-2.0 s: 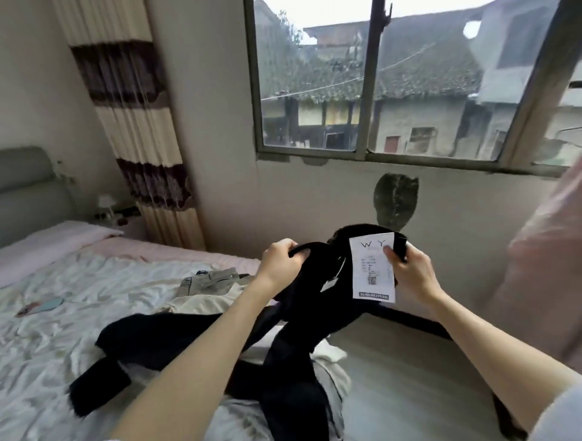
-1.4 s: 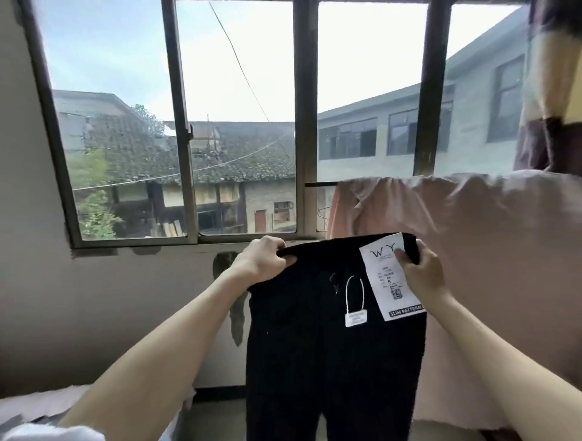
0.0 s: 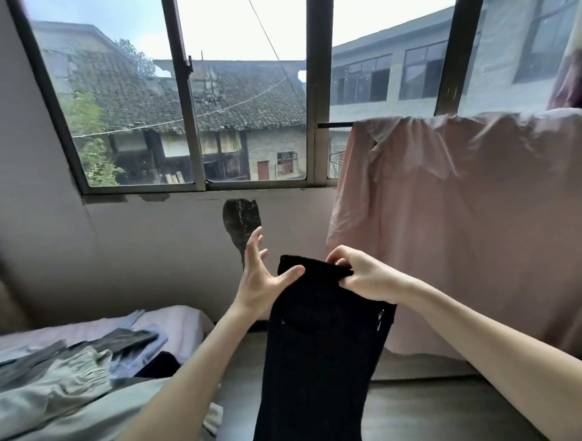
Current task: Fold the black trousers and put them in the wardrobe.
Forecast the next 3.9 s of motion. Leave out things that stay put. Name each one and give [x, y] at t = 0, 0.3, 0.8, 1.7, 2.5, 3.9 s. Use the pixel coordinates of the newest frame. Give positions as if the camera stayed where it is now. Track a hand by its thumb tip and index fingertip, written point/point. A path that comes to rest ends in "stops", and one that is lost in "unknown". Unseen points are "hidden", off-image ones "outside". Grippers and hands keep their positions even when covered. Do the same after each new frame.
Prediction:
black trousers with paper tag: [318, 364] [289, 357] [270, 335] [120, 437] outside outside
left hand: [304, 270]/[269, 229] [272, 273]/[270, 261] [250, 245]/[245, 229] outside outside outside
right hand: [340, 279]/[324, 268] [296, 254]/[285, 245] [284, 252]/[278, 246] [103, 289]/[110, 257] outside outside

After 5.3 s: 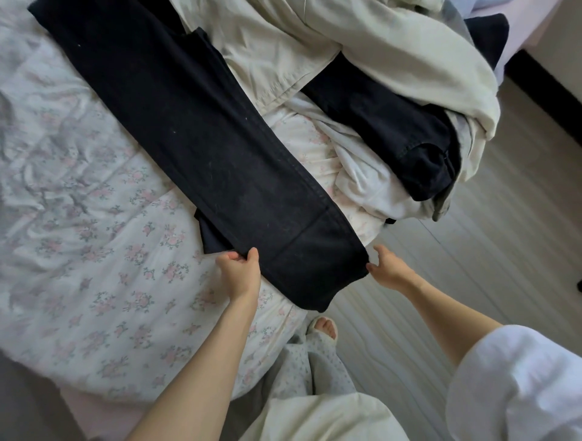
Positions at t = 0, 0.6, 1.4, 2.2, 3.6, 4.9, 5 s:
black trousers with paper tag: [214, 150] [218, 153] [184, 118] [147, 72] [223, 154] [115, 46] [118, 53]
left hand: [251, 249]/[237, 254] [263, 296]/[256, 249] [111, 80]/[85, 74] [84, 8]/[89, 0] [135, 116]/[121, 117] outside outside
right hand: [368, 264]/[374, 248] [334, 275]/[329, 262] [165, 81]/[154, 51] outside [211, 82]/[223, 82] outside outside

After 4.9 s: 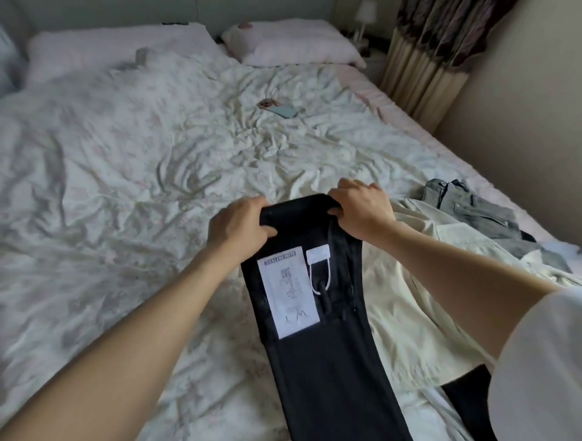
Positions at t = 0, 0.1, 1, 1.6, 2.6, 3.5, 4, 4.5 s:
black trousers with paper tag: [323, 332] [326, 342] outside outside [334, 424] [336, 440] outside outside
left hand: [276, 227]/[267, 217] [275, 232]/[266, 216] outside/[337, 434] [301, 379]/[290, 340] outside [335, 384]/[323, 354] [329, 396]/[318, 381] unknown
right hand: [329, 202]/[330, 197] [331, 209]/[330, 201] [393, 432]/[375, 410] [344, 355]/[332, 319] outside outside outside outside

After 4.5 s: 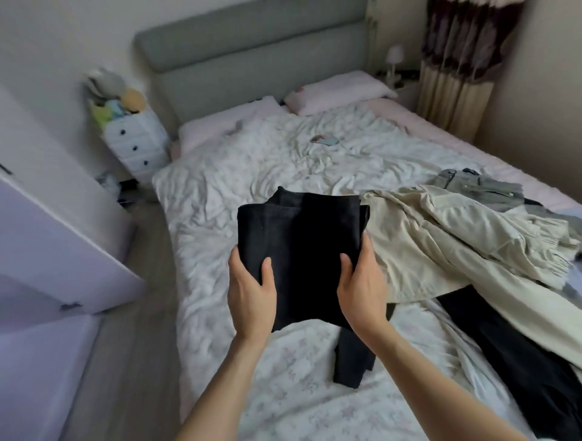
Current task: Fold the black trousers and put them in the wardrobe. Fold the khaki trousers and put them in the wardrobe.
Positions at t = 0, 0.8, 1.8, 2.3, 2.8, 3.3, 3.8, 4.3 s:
black trousers with paper tag: [303, 259] hidden outside outside outside outside outside outside
right hand: [342, 252]/[360, 227] outside outside outside outside outside outside outside

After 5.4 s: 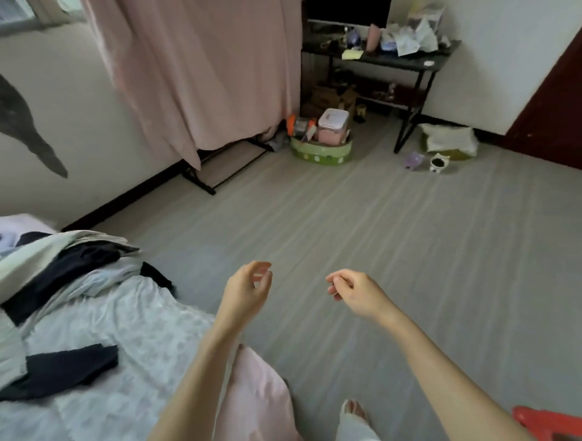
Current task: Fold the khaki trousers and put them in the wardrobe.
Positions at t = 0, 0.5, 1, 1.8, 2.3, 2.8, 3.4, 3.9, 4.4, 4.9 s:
khaki cargo trousers: [32, 268] [32, 268] [32, 268] [32, 268] outside outside [85, 99] [205, 81] [237, 80] [235, 94]
left hand: [268, 270]/[270, 263] [199, 220]/[198, 218] [62, 212]/[59, 211] outside outside outside [59, 108]/[48, 105] [147, 72]/[143, 70] [179, 29]/[178, 35] [210, 44]/[209, 44]
right hand: [334, 278]/[324, 281] [252, 202]/[247, 211] [109, 184]/[105, 194] outside outside outside [75, 52]/[54, 45] [214, 46]/[214, 35] [239, 23]/[244, 29] [218, 42]/[220, 44]

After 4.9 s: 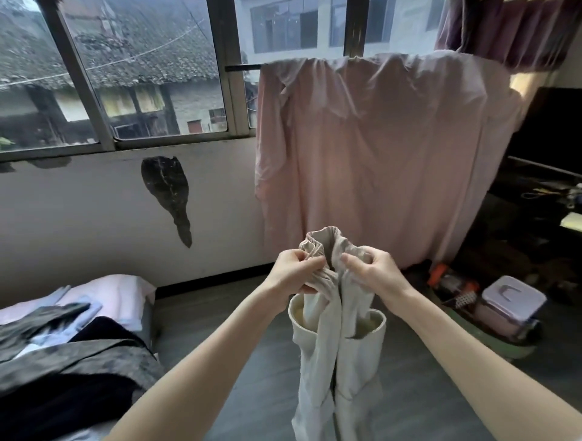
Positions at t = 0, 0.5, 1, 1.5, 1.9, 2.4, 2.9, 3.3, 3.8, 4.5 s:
khaki cargo trousers: [335, 350] [310, 357] [300, 344] [284, 333] [216, 356] outside outside outside outside outside
left hand: [325, 261]/[320, 267] [302, 247]/[326, 257] [259, 278]/[247, 234] [261, 245]/[247, 222] [140, 293]/[114, 263] outside unknown
right hand: [341, 256]/[343, 261] [326, 262]/[330, 239] [307, 215]/[297, 199] [313, 253]/[306, 243] [221, 233]/[223, 226] outside outside outside outside outside

